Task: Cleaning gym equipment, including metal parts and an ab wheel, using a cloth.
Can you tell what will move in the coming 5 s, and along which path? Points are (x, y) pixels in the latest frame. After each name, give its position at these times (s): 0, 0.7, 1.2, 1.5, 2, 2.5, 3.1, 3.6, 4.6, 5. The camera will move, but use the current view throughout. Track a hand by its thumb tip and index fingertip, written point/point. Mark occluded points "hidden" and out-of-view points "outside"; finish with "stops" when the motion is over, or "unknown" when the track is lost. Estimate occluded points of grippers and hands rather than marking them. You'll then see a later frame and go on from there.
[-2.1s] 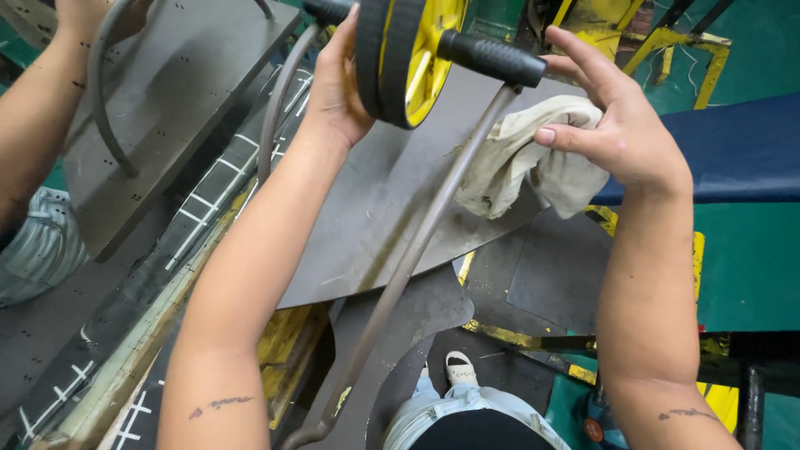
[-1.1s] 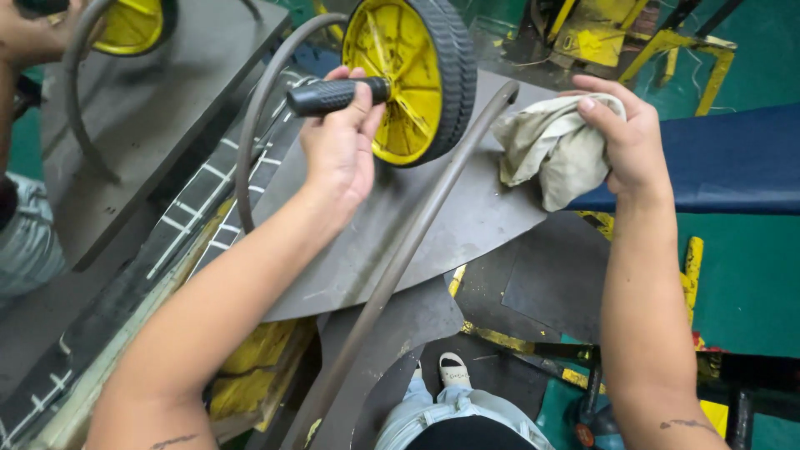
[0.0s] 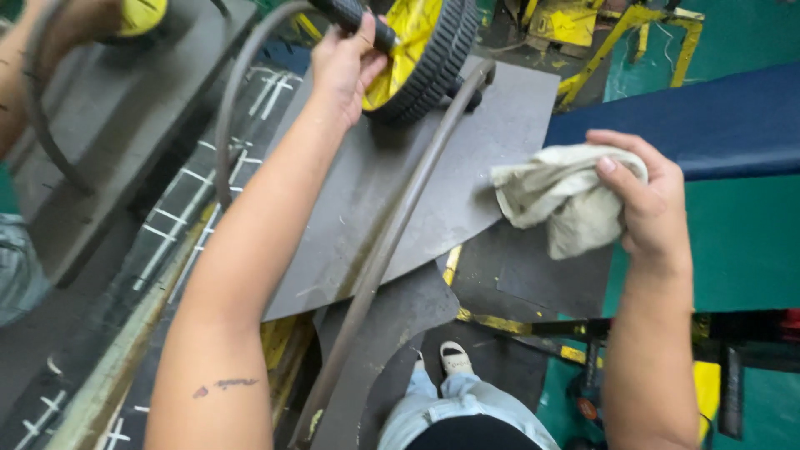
yellow ab wheel with black handles: (416, 53) (439, 65) (439, 65) (439, 65) hidden hidden hidden hidden hidden hidden
off-white cleaning cloth: (565, 196) (515, 235) (513, 266) (519, 307) (527, 395) outside outside outside outside outside
left hand: (369, 18)/(370, 15) (366, 54)/(346, 53) (512, 190)/(481, 119) (527, 380)/(510, 306) (543, 438)/(518, 358) (510, 432)/(489, 383) outside outside outside outside
right hand: (601, 163)/(594, 138) (513, 215)/(505, 174) (513, 249)/(498, 212) (504, 296)/(483, 268) (537, 372)/(538, 327) outside/(611, 431) outside outside outside outside

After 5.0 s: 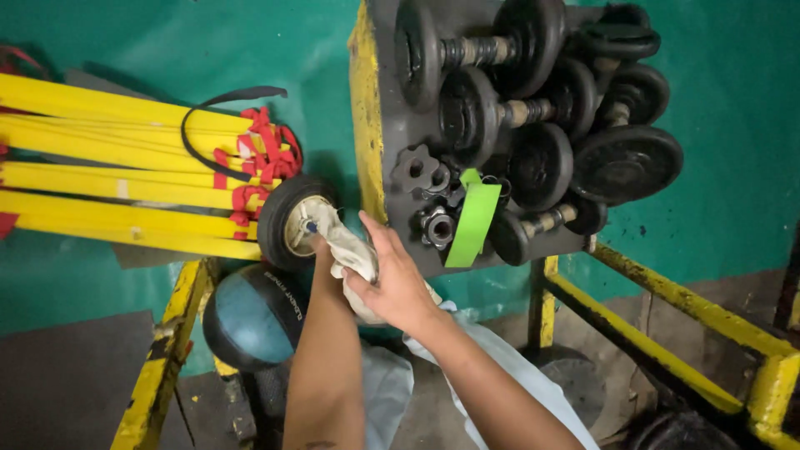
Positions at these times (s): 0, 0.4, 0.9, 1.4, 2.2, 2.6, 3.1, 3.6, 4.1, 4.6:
off-white cleaning cloth: (350, 256) (461, 284) hidden hidden hidden hidden hidden hidden hidden hidden
black and white ab wheel with teal handles: (301, 222) (282, 263) hidden hidden hidden hidden hidden hidden hidden hidden
left hand: (344, 197)/(360, 202) (297, 284)/(322, 286) outside unknown
right hand: (346, 276)/(364, 214) (506, 282)/(485, 271) unknown

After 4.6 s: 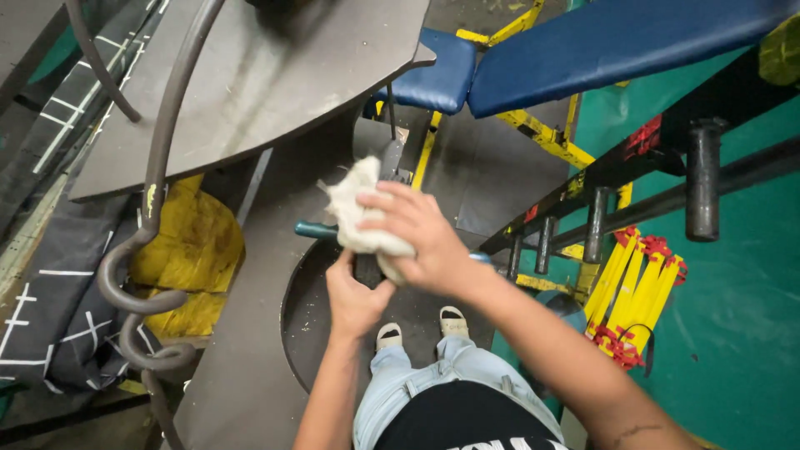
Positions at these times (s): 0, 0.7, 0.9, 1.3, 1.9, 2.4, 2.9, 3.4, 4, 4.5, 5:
off-white cleaning cloth: (365, 215) (434, 183) (435, 216) (487, 242) (481, 235) (460, 204) (470, 224) (468, 253) (510, 200) (443, 191) (491, 224)
black and white ab wheel with teal handles: (370, 250) (386, 222) (385, 215) (419, 213) (393, 229) (385, 232) (386, 242) (391, 241) (376, 231) (381, 246) (380, 244)
left hand: (393, 272)/(377, 234) (391, 273)/(378, 223) (394, 271)/(375, 216) (396, 259)/(394, 207) (324, 173)/(333, 209) (338, 204)/(341, 242) (342, 220)/(348, 252) (390, 224)/(391, 247) (353, 218)/(364, 244) (373, 226)/(380, 250) (393, 225)/(392, 250)
right hand: (386, 254)/(362, 226) (449, 203)/(434, 159) (438, 243)/(428, 198) (432, 250)/(432, 231) (418, 264)/(420, 238) (450, 242)/(452, 186) (466, 247)/(465, 218) (442, 246)/(433, 218) (453, 226)/(482, 182) (469, 206)/(467, 175) (506, 219)/(503, 191)

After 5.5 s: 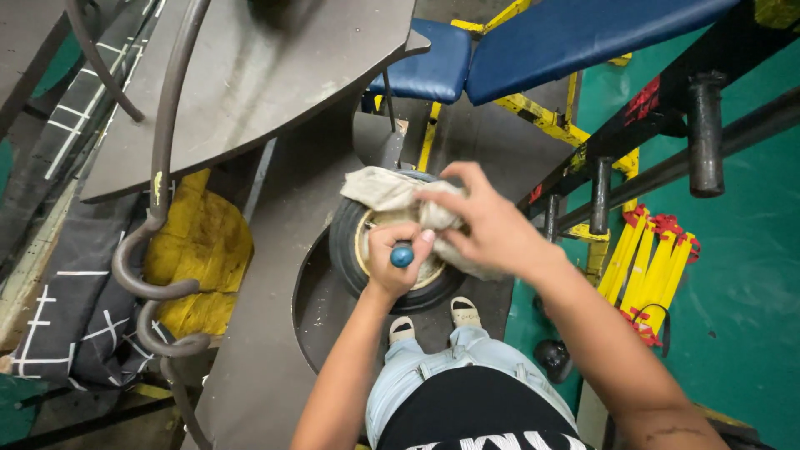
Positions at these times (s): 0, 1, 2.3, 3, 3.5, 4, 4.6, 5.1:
off-white cleaning cloth: (419, 210) (422, 181) (451, 187) (454, 216) (414, 209) (454, 209) (461, 252) (298, 155)
black and white ab wheel with teal handles: (398, 244) (390, 244) (406, 207) (395, 220) (367, 209) (354, 221) (374, 133) outside
left hand: (426, 232)/(415, 249) (412, 227)/(404, 246) (405, 201)/(389, 176) (332, 206)/(373, 219) (287, 219)/(331, 218) (279, 234)/(322, 225) (329, 160)/(353, 174) outside
right hand: (448, 234)/(417, 191) (424, 220)/(437, 167) (441, 208)/(475, 173) (479, 199)/(459, 198) (429, 206)/(420, 197) (457, 206)/(460, 195) (452, 162)/(440, 136) (308, 102)/(307, 73)

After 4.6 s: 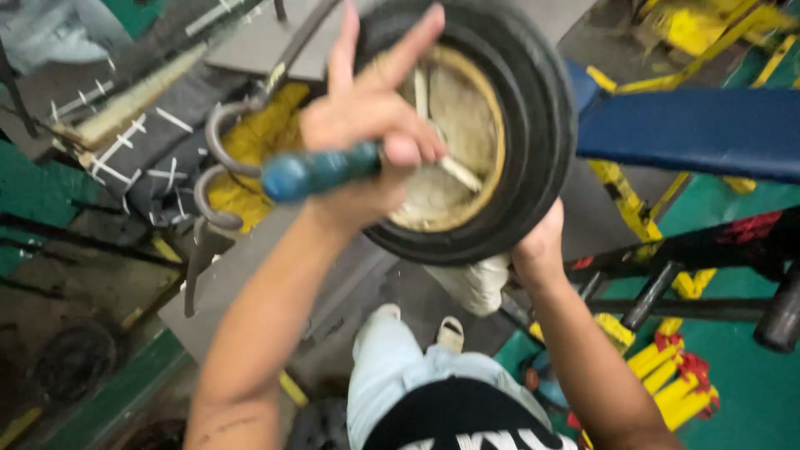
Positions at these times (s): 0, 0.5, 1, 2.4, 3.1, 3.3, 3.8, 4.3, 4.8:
off-white cleaning cloth: (472, 281) (377, 120) (405, 112) (417, 107) (426, 117) (415, 118) (417, 118) (415, 116) (419, 122)
black and white ab wheel with teal handles: (450, 131) outside outside outside outside outside outside outside outside
left hand: (397, 133)/(414, 159) outside outside outside outside outside outside outside outside
right hand: (508, 197)/(511, 169) (410, 79)/(423, 54) (397, 47)/outside (414, 57)/(431, 26) (421, 60)/(453, 16) (413, 66)/(441, 33) (421, 63)/(444, 39) (418, 63)/(441, 35) (425, 69)/(446, 40)

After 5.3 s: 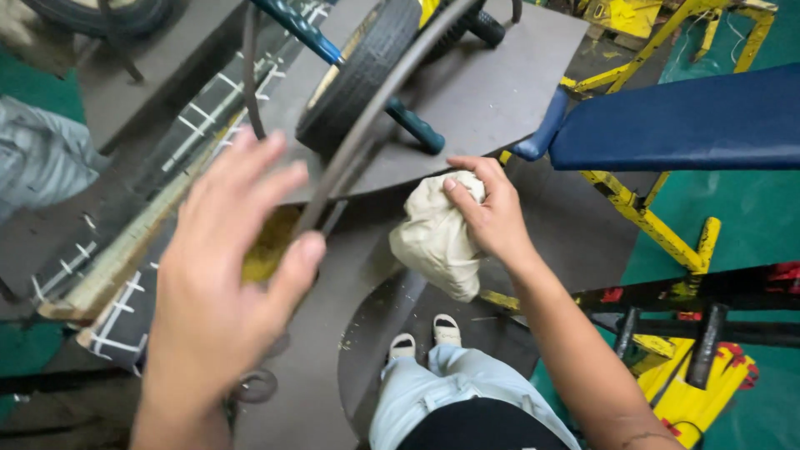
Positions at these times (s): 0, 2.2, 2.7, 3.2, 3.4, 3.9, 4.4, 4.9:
off-white cleaning cloth: (440, 233) outside outside outside outside outside (621, 431) (652, 446)
right hand: (446, 186)/(451, 160) outside outside outside outside outside (624, 428)/(631, 427) (649, 446)/(660, 443)

